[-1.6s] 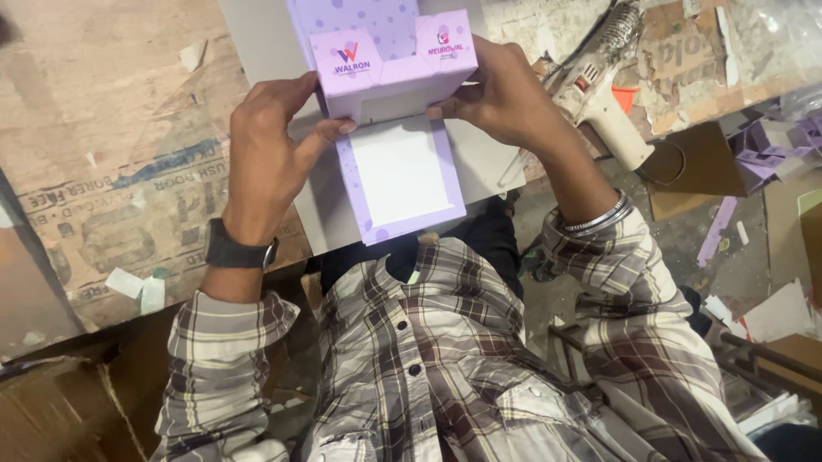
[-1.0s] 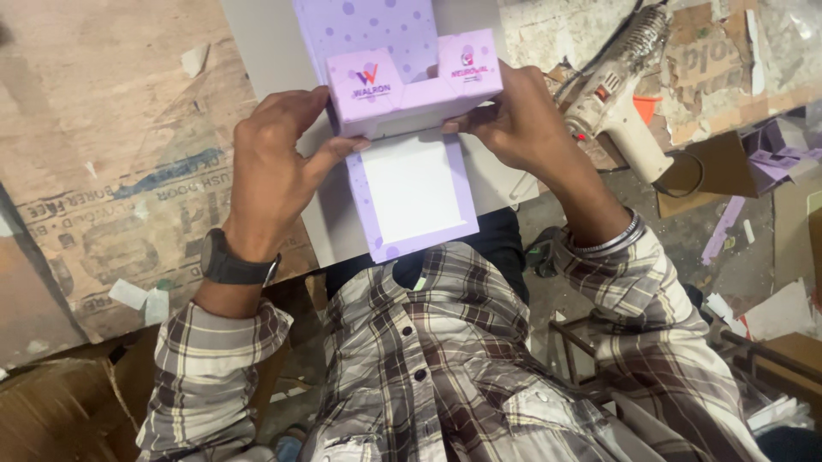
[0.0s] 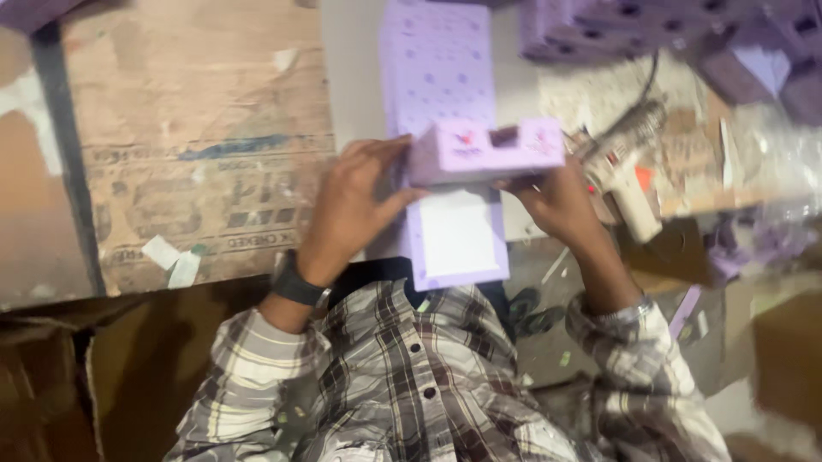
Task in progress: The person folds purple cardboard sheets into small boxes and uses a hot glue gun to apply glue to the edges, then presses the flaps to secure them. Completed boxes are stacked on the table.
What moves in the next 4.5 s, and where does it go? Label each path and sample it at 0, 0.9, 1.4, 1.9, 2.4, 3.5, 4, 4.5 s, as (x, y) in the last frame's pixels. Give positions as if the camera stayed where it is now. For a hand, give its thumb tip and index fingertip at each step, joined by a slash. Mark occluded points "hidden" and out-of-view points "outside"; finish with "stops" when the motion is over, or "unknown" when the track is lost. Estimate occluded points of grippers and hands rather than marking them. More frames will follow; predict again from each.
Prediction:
purple cardboard box tray: (485, 151) (477, 214) (478, 203) (412, 202) (442, 179) (478, 145) (481, 150) (454, 145)
purple dotted folding box cover: (444, 115) (444, 115) (444, 115) (413, 112) (427, 148) (456, 191) (462, 185) (460, 180)
hot glue gun: (619, 167) (619, 167) (619, 167) (619, 167) (619, 167) (683, 216) (519, 251) (576, 358)
left hand: (424, 202)/(407, 145) (412, 189)/(401, 162) (410, 191)/(402, 178) (389, 183)/(379, 161) (402, 188)/(395, 160) (444, 184)/(422, 123) (443, 185)/(425, 135) (428, 170)/(424, 132)
right hand: (501, 188)/(499, 151) (499, 227)/(503, 189) (534, 197)/(506, 179) (497, 175)/(504, 112) (487, 184)/(483, 149) (650, 258)/(663, 222) (509, 288)/(499, 289) (599, 350)/(566, 354)

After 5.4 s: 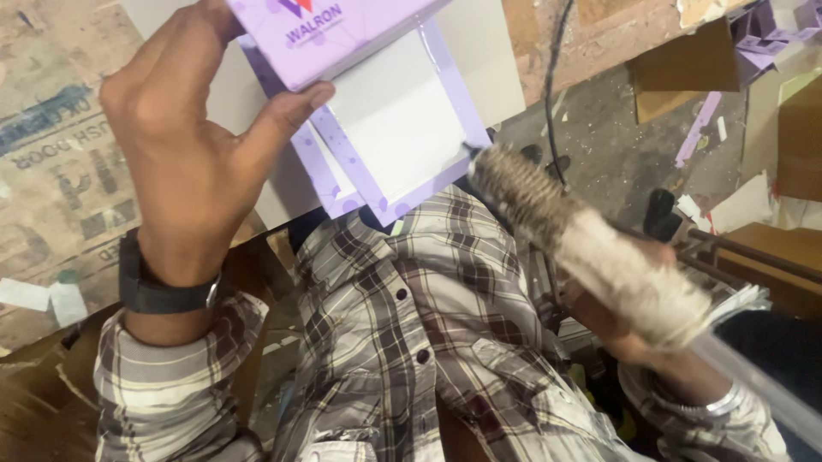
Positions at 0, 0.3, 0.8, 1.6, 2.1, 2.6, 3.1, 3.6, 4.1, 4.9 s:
purple cardboard box tray: (331, 36) (330, 43) (418, 130) (408, 151) (368, 79) (380, 71) hidden hidden hidden (429, 179)
purple dotted folding box cover: (379, 90) (370, 101) (350, 24) outside (356, 3) outside (373, 12) (371, 62) (338, 32) (382, 80)
hot glue gun: (597, 250) (521, 175) outside outside stops
left hand: (306, 99)/(267, 32) (311, 97)/(274, 28) (376, 224)/(367, 162) (363, 234)/(349, 170) (334, 128)/(286, 12) (325, 108)/(309, 7) outside outside outside (372, 228)/(299, 123)
right hand: (506, 201)/(512, 171) (505, 188)/(515, 160) (652, 26)/outside (491, 145)/(477, 131) (450, 112)/(428, 38) (462, 85)/(452, 7) outside outside outside (472, 208)/(496, 116)

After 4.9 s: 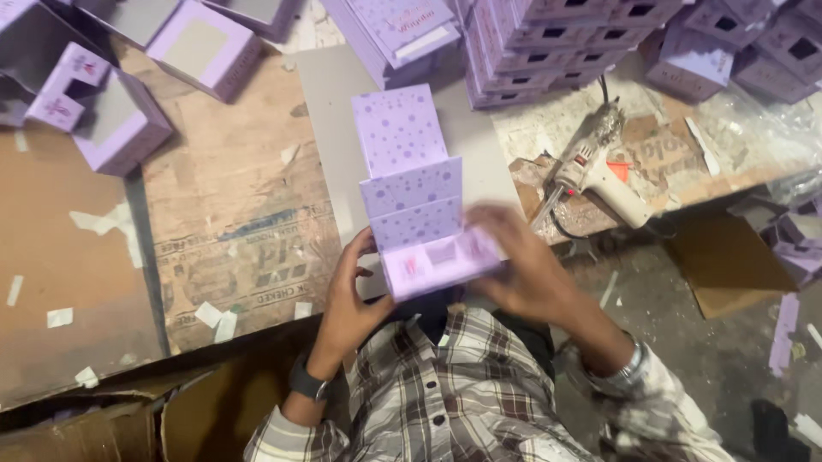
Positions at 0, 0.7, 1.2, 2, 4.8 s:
purple cardboard box tray: (441, 263) (450, 296) (421, 211) (429, 233) hidden
purple dotted folding box cover: (417, 216) (451, 280) (421, 237) (426, 257) hidden
left hand: (405, 300)/(369, 233) (405, 322)/(390, 265) (389, 255)/(374, 204) (390, 265)/(375, 217) (175, 225)/(131, 198)
right hand: (469, 283)/(470, 220) (466, 295)/(496, 247) (451, 236)/(454, 170) (459, 257)/(468, 179) (644, 126)/(646, 91)

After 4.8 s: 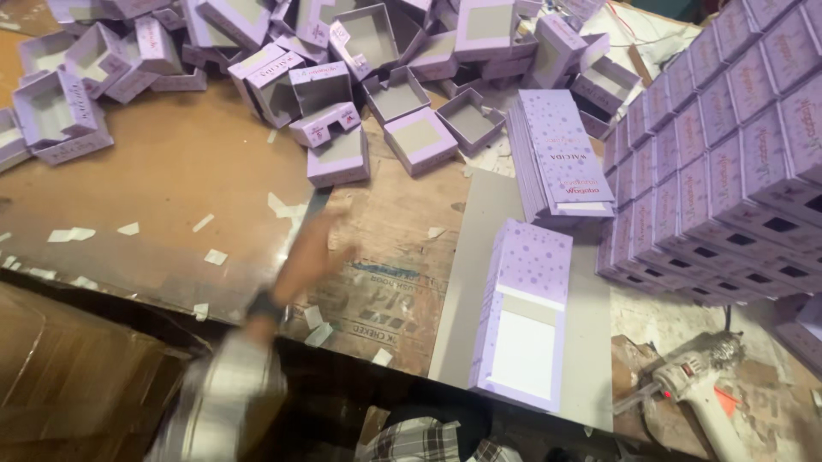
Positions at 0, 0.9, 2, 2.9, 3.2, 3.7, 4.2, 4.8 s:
purple cardboard box tray: (326, 124) (459, 177) (534, 389) (521, 375) (521, 404) (540, 395) (531, 339) (527, 342)
left hand: (357, 246)/(346, 215) (405, 204)/(407, 174) (504, 422)/(507, 351) (488, 378)/(491, 309) (481, 378)/(484, 361) (511, 403)/(497, 298) (547, 362)/(576, 313) (528, 356)/(563, 318)
right hand: (769, 402)/(780, 371) (607, 384)/(625, 345) (553, 404)/(557, 356) (542, 410)/(593, 367) (552, 441)/(601, 433) (539, 427)/(591, 413) (503, 384)/(510, 351) (603, 425)/(622, 405)

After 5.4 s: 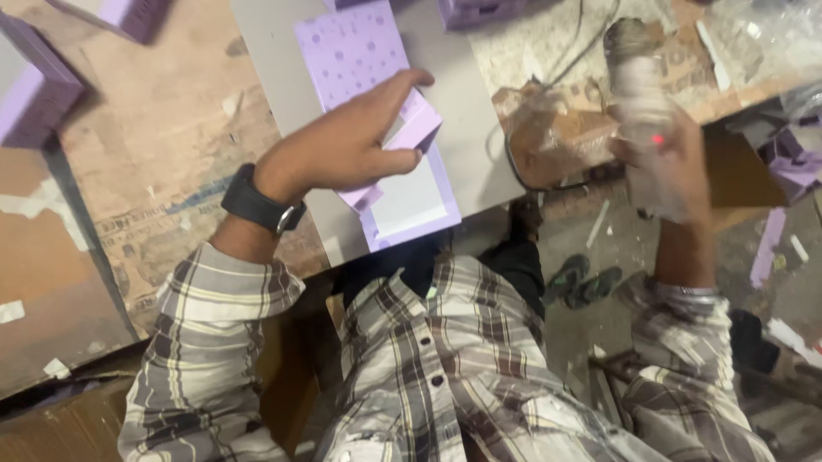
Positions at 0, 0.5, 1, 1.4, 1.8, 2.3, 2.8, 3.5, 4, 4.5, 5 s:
hot glue gun: (645, 109) (496, 197) (491, 201) (580, 217) (560, 120) (574, 115) (574, 115) (574, 115) (567, 107) (565, 253) (518, 258)
purple cardboard box tray: (401, 141) (402, 147) (401, 150) (405, 146) (399, 150) (405, 149) (403, 148) (406, 168) (426, 119) (408, 153) (411, 155)
left hand: (413, 159)/(427, 77) (428, 157)/(425, 83) (427, 159)/(424, 84) (424, 158)/(423, 83) (428, 154)/(426, 82) (426, 159)/(427, 83) (426, 156)/(427, 88) (372, 157)/(339, 109) (407, 177)/(381, 133) (389, 201)/(369, 155) (390, 203)/(371, 160)
right hand: (614, 143)/(626, 103) (492, 240)/(467, 207) (491, 239)/(472, 240) (575, 258)/(556, 207) (562, 151)/(572, 110) (387, 235)/(397, 203) (384, 226)/(399, 197) (420, 197)/(439, 142) (576, 149)/(594, 110) (551, 277)/(521, 235) (502, 258)/(495, 255)

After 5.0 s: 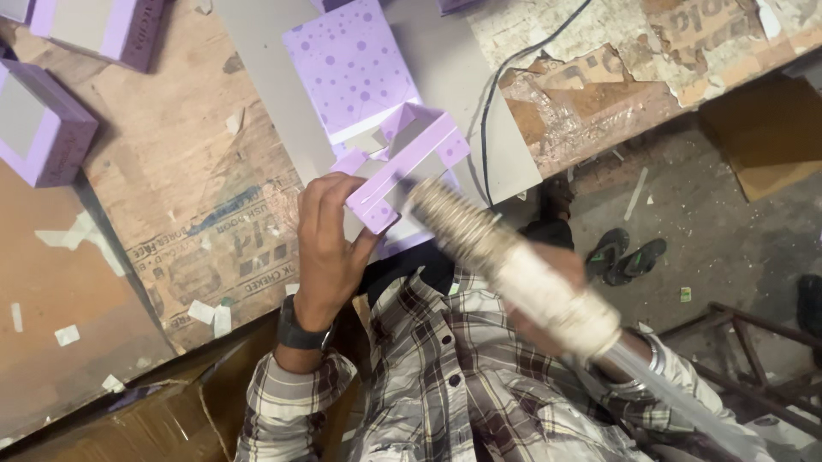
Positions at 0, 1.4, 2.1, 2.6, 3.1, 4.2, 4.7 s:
hot glue gun: (520, 272) (609, 87) stops
purple cardboard box tray: (405, 167) (276, 223) (379, 109) (375, 109) (383, 117) (381, 105) (391, 110)
left hand: (387, 216)/(361, 177) (365, 200)/(300, 120) (350, 167)/(320, 126) (348, 166)/(319, 127) (342, 171)/(316, 136) (346, 167)/(323, 129) (350, 182)/(322, 133)
right hand: (504, 270)/(497, 267) (443, 180)/(412, 113) (405, 135)/(398, 82) (414, 137)/(403, 92) (431, 129)/(416, 116) (427, 130)/(418, 115) (424, 138)/(417, 118)

